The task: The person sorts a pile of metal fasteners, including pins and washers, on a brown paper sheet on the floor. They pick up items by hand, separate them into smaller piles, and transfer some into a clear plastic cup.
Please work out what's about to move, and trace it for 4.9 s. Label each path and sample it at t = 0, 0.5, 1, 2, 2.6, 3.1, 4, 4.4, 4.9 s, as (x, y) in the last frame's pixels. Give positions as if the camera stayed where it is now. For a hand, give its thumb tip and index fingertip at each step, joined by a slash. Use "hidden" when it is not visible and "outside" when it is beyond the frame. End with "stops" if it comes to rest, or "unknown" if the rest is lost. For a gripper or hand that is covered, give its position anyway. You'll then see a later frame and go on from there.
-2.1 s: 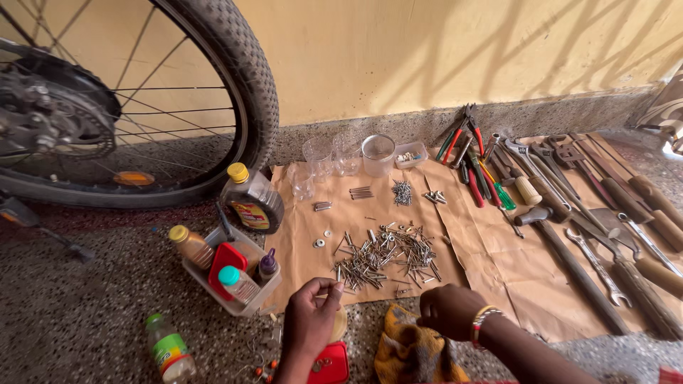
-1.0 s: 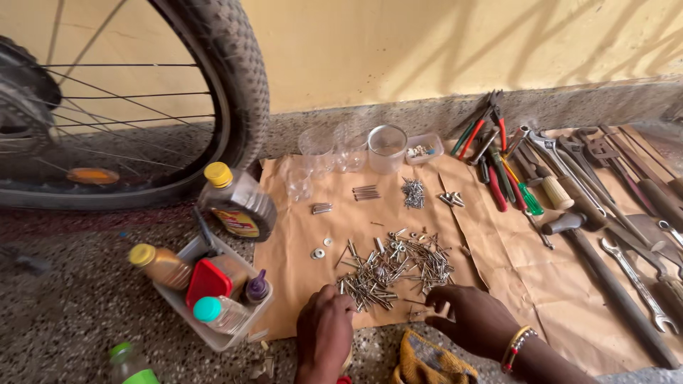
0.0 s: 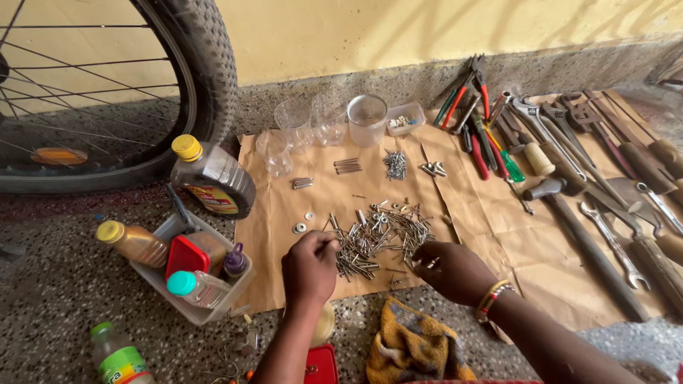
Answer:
bunch of long metal nails: hidden (326, 257) (299, 251) (286, 259) (302, 248) (297, 262) (294, 257) (280, 246) (277, 250)
left hand: (334, 241)/(333, 238) (321, 259)/(328, 260) (281, 242)/(289, 236) (256, 243)/(290, 232) (284, 240)/(309, 239) (278, 241)/(293, 241) (274, 242)/(292, 229) (245, 235)/(274, 218) (246, 236)/(273, 222)
right hand: (416, 268)/(416, 260) (415, 280)/(414, 271) (393, 303)/(390, 303) (332, 259)/(346, 259) (331, 248)/(330, 234) (346, 253)/(348, 252) (339, 229)/(346, 229) (330, 252)/(338, 253) (337, 245)/(344, 246)

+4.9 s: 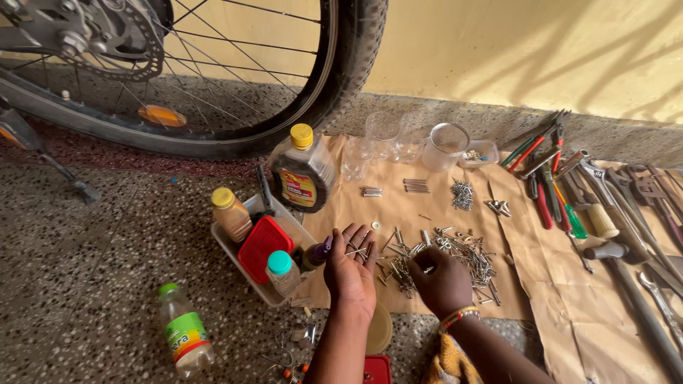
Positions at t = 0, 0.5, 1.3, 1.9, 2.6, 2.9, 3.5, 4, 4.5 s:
bunch of long metal nails: (356, 253) (368, 256) (369, 259) (373, 260) (372, 257) (375, 256) (373, 256) (375, 257) (380, 262)
left hand: (333, 233)/(355, 225) (341, 230)/(367, 230) (342, 231)/(371, 233) (342, 233)/(377, 236) (338, 232)/(375, 233) (331, 233)/(374, 228) (334, 232)/(375, 229) (336, 232)/(376, 230) (349, 232)/(384, 237)
right hand: (410, 261)/(414, 263) (435, 281)/(439, 282) (414, 290)/(424, 291) (408, 276)/(411, 276) (409, 292)/(404, 287) (411, 281)/(415, 282) (437, 277)/(436, 271) (415, 279)/(423, 283) (423, 253)/(427, 249)

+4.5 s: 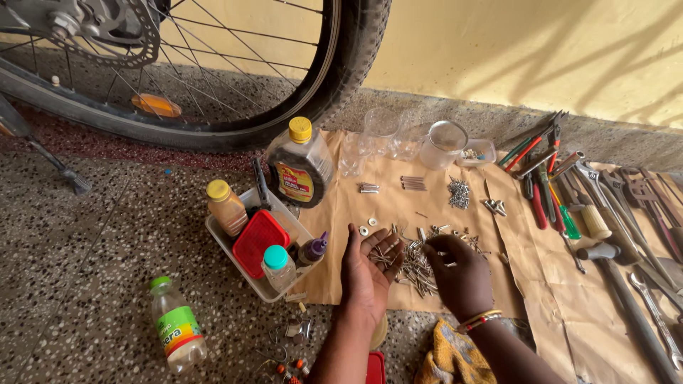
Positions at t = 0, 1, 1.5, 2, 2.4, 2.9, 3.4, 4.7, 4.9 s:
left hand: (350, 227)/(385, 232) (338, 221)/(374, 222) (344, 221)/(378, 226) (347, 224)/(380, 228) (344, 224)/(379, 228) (342, 223)/(378, 226) (344, 223)/(378, 226) (345, 226)/(387, 227) (346, 225)/(387, 227)
right hand: (424, 249)/(428, 246) (419, 265)/(420, 257) (478, 181)/(480, 184) (450, 267)/(449, 260) (418, 275)/(421, 265) (434, 288)/(419, 270) (442, 275)/(449, 270) (417, 289)/(408, 286) (417, 280)/(416, 278)

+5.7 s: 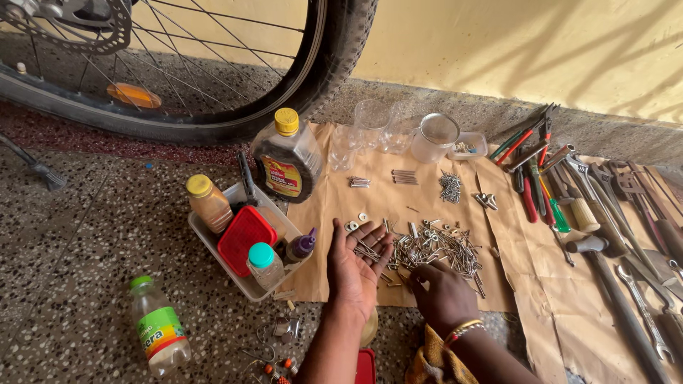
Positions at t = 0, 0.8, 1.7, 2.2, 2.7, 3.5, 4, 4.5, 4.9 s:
right hand: (414, 282)/(414, 286) (453, 233)/(457, 231) (416, 287)/(412, 277) (425, 271)/(424, 266) (424, 258)/(426, 261) (412, 270)/(418, 270) (403, 256)/(407, 252) (434, 248)/(434, 246) (432, 260)/(431, 255)

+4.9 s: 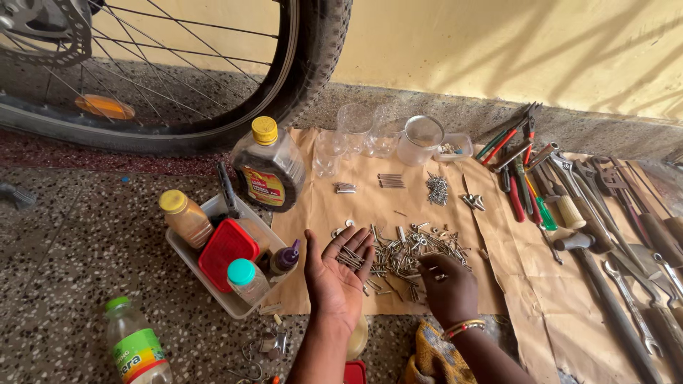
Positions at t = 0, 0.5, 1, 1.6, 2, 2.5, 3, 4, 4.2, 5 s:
bunch of long metal nails: (350, 258) (351, 258) (360, 265) (348, 259) (344, 257) (344, 257) (351, 261) (336, 267) (337, 269) (344, 267)
left hand: (305, 231)/(354, 228) (306, 230)/(353, 229) (324, 234)/(366, 239) (310, 232)/(350, 229) (302, 231)/(346, 227) (305, 231)/(347, 229) (317, 232)/(355, 234) (304, 240)/(339, 240) (303, 243)/(338, 242) (306, 239)/(346, 241)
right hand: (419, 264)/(418, 258) (402, 279)/(395, 272) (415, 246)/(411, 251) (398, 271)/(405, 274) (390, 272)/(395, 273) (402, 271)/(406, 270) (390, 255)/(392, 245) (381, 284)/(368, 264) (380, 264)/(379, 247) (448, 304)/(443, 274)

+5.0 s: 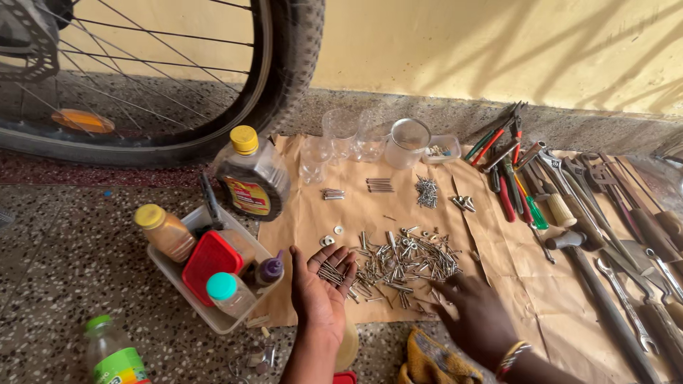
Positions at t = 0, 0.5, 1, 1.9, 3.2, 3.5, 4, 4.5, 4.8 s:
bunch of long metal nails: (331, 274) (357, 304) (366, 301) (361, 290) stops
left hand: (291, 248)/(333, 248) (312, 273)/(361, 272) (324, 271)/(370, 271) (320, 261)/(362, 259) (327, 264)/(368, 262) (330, 266)/(369, 265) (329, 262)/(369, 262) stops
right hand: (438, 307)/(433, 277) (445, 267)/(443, 264) (446, 254)/(446, 250) (432, 261)/(438, 263) (429, 250)/(427, 244) (424, 254)/(422, 250) (428, 262)/(431, 265) (432, 251)/(433, 247) (395, 267)/(394, 266)

